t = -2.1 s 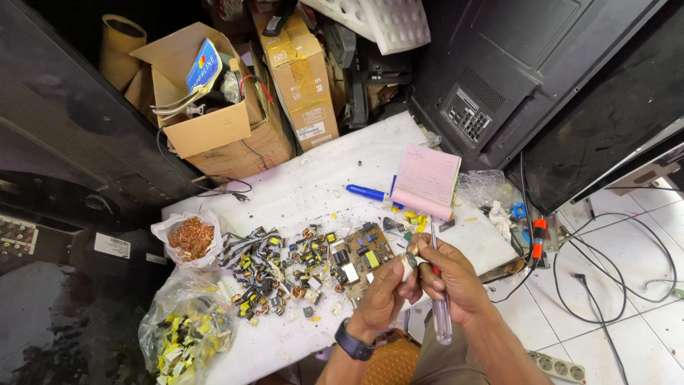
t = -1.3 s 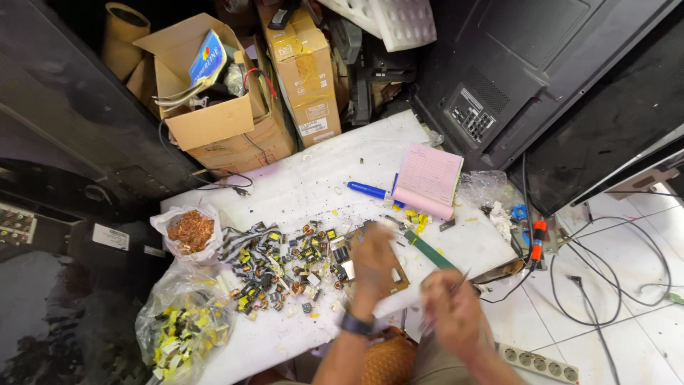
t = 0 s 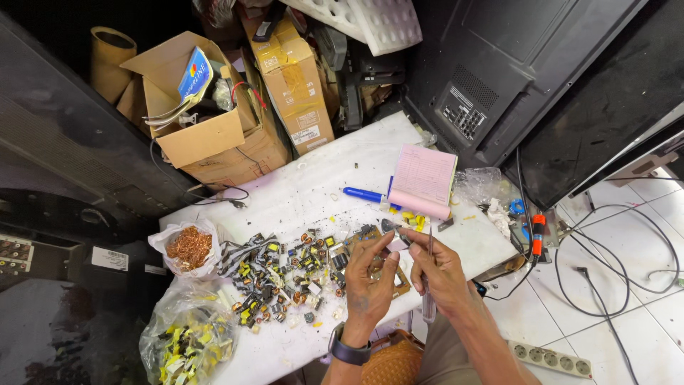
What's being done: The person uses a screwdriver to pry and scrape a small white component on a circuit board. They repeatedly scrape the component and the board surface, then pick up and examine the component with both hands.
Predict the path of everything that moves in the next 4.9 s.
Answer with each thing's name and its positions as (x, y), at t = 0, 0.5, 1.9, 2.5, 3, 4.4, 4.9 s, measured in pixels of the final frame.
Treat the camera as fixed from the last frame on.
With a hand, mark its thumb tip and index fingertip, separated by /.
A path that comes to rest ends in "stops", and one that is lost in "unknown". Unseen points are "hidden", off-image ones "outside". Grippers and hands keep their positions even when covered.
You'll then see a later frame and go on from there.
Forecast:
clear-handled screwdriver with red collar: (430, 276) (436, 272) (427, 288) (427, 285) (429, 289) (435, 301) (436, 300)
left hand: (394, 254)/(393, 233) (390, 250)/(387, 230) (389, 255)/(392, 232) (393, 253)/(385, 233) (391, 254)/(386, 234) (382, 245)/(393, 234) (387, 242)/(399, 234)
right hand: (412, 248)/(401, 232) (405, 260)/(401, 251) (413, 279)/(403, 265) (411, 272)/(409, 235) (412, 273)/(398, 245) (407, 280)/(393, 254) (410, 279)/(398, 252)

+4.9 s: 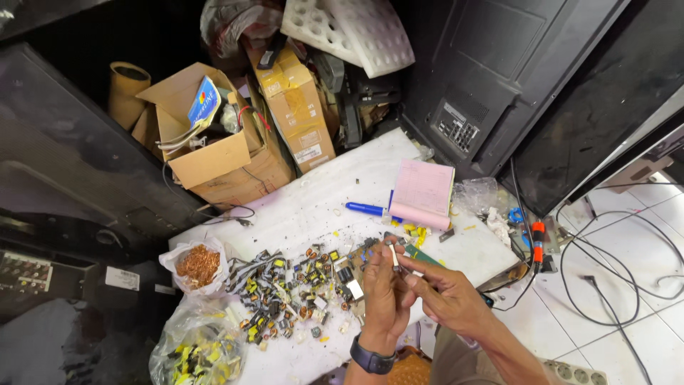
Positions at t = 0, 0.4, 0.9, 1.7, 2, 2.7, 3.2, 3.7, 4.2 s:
clear-handled screwdriver with red collar: (436, 303) (433, 304) (439, 304) (434, 300) (438, 305) (442, 313) (434, 317) (428, 309) (423, 302)
small white electronic component: (393, 256) (389, 252) (396, 255) (393, 256) (396, 265) (399, 279) (389, 285) (375, 274) (382, 272)
left hand: (386, 248)/(398, 240) (383, 245)/(395, 233) (391, 248)/(398, 235) (378, 250)/(398, 247) (378, 246)/(404, 262) (387, 256)/(391, 271) (353, 261)/(384, 280) (326, 257)/(363, 268) (343, 249)/(374, 271)
right hand: (410, 283)/(398, 258) (412, 280)/(395, 255) (414, 279)/(400, 260) (413, 282)/(402, 266) (426, 295)/(402, 274) (416, 296)/(418, 300) (403, 298)/(408, 309) (407, 290)/(404, 286) (407, 293)/(389, 266)

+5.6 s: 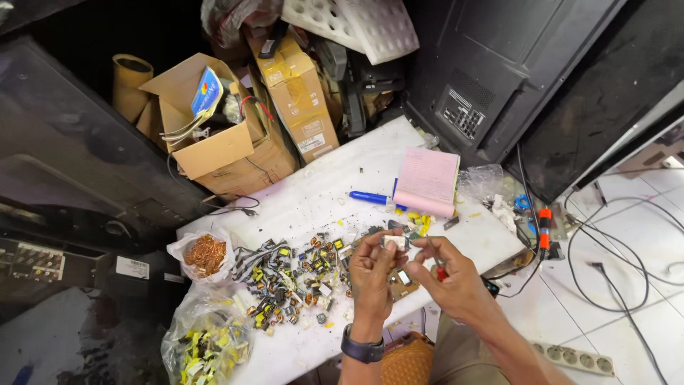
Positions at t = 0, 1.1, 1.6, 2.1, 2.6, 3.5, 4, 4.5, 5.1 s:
clear-handled screwdriver with red collar: (441, 276) (430, 266) (417, 268) (416, 266) (422, 261) (430, 273) (439, 253) (431, 248) (423, 272)
small white electronic component: (395, 243) (389, 241) (385, 242) (385, 245) (388, 244) (392, 245) (375, 247) (368, 250) (375, 250)
left hand: (392, 244)/(392, 235) (389, 246)/(382, 249) (383, 249)/(374, 247) (387, 249)/(382, 244) (381, 244)/(389, 253) (387, 246)/(392, 244) (372, 250)/(380, 231) (355, 245)/(386, 231) (365, 234)/(387, 242)
right hand: (411, 265)/(412, 245) (402, 250)/(405, 243) (396, 245)/(398, 244) (396, 242)/(396, 239) (400, 245)/(398, 246) (419, 235)/(416, 236) (413, 233)/(412, 212) (405, 233)/(399, 217) (394, 263)/(373, 240)

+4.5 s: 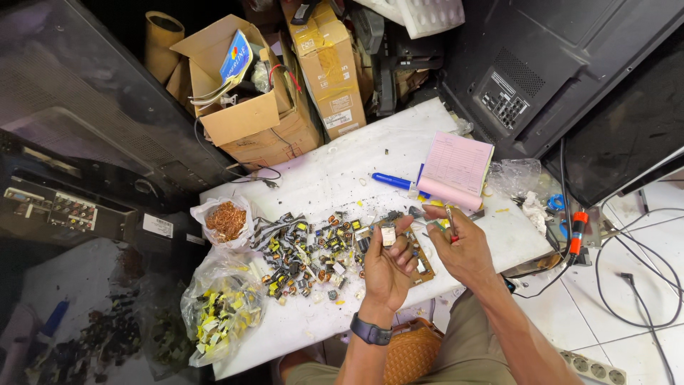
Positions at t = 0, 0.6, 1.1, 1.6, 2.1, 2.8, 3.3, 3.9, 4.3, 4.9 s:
clear-handled screwdriver with red collar: (456, 242) (444, 266) (448, 263) (453, 260) (450, 261) (446, 270) (440, 281) (457, 262) (460, 259) (457, 282)
small white electronic component: (388, 235) (396, 236) (401, 236) (406, 238) (413, 230) (410, 233) (403, 240) (413, 241) (419, 245) (421, 250)
left hand: (376, 229)/(410, 218) (388, 220)/(409, 230) (388, 226)/(415, 224) (396, 228)/(419, 237) (401, 219)/(427, 225) (400, 232)/(413, 231) (393, 238)/(402, 252) (403, 239)/(410, 251) (410, 242)/(415, 251) (407, 243)/(423, 251)
right hand: (430, 223)/(426, 206) (415, 253)/(396, 226) (424, 252)/(410, 226) (428, 257)/(411, 238) (425, 247)/(414, 231) (421, 251)/(417, 234) (413, 250)/(412, 249) (420, 254)/(420, 236) (427, 243)/(429, 249) (434, 239)/(438, 246)

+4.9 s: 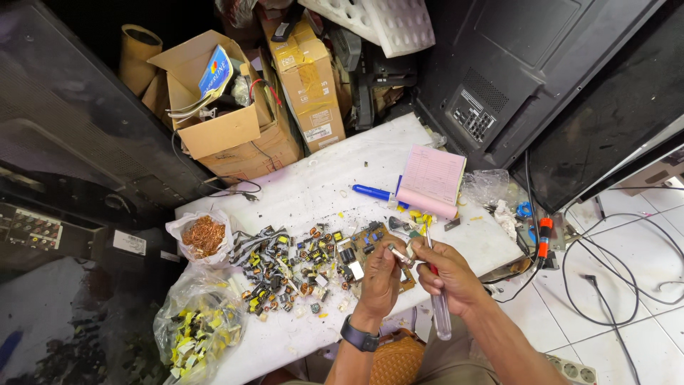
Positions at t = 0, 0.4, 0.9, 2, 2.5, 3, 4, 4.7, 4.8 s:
clear-handled screwdriver with red collar: (437, 287) (448, 266) (447, 267) (441, 270) (446, 270) (446, 273) stops
small white electronic component: (402, 257) (408, 243) (404, 259) (397, 236) (405, 232) (405, 233) (416, 235) stops
left hand: (388, 250)/(404, 257) (408, 247)/(407, 226) (401, 255)/(414, 237) (381, 226)/(404, 211) (381, 221)/(412, 207) (389, 225)/(415, 212) (406, 227)/(421, 224) stops
right hand: (413, 246)/(418, 253) (428, 241)/(428, 243) (441, 231)/(442, 232) (423, 262)/(414, 249) (424, 259)/(419, 233) (427, 261)/(419, 233) (435, 257)/(423, 238) (431, 260)/(416, 235) (429, 259)/(417, 237)

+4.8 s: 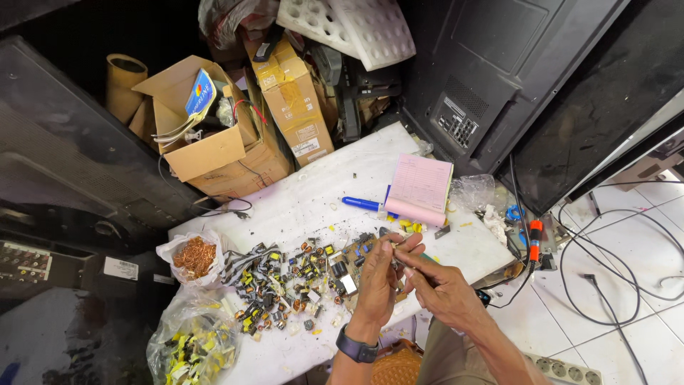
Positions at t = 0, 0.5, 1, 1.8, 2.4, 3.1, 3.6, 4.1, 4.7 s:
clear-handled screwdriver with red collar: (430, 289) (427, 296) (431, 303) (421, 294) (423, 307) (426, 285) (422, 308) (417, 319) (420, 317)
small white electronic component: (394, 250) (394, 246) (396, 252) (387, 251) (390, 256) (383, 257) stops
left hand: (387, 243)/(401, 241) (390, 250)/(395, 229) (403, 267)/(389, 232) (392, 268)/(380, 235) (399, 269)/(384, 234) (381, 267)/(395, 239) (369, 248)/(379, 258) (364, 245)/(381, 253) (350, 248)/(375, 243)
right hand: (409, 274)/(396, 252) (411, 273)/(398, 252) (408, 271)/(398, 241) (402, 273)/(394, 251) (406, 271)/(391, 249) (407, 273)/(394, 255) (401, 278)/(388, 260) (399, 281)/(391, 266) (406, 281)/(399, 266)

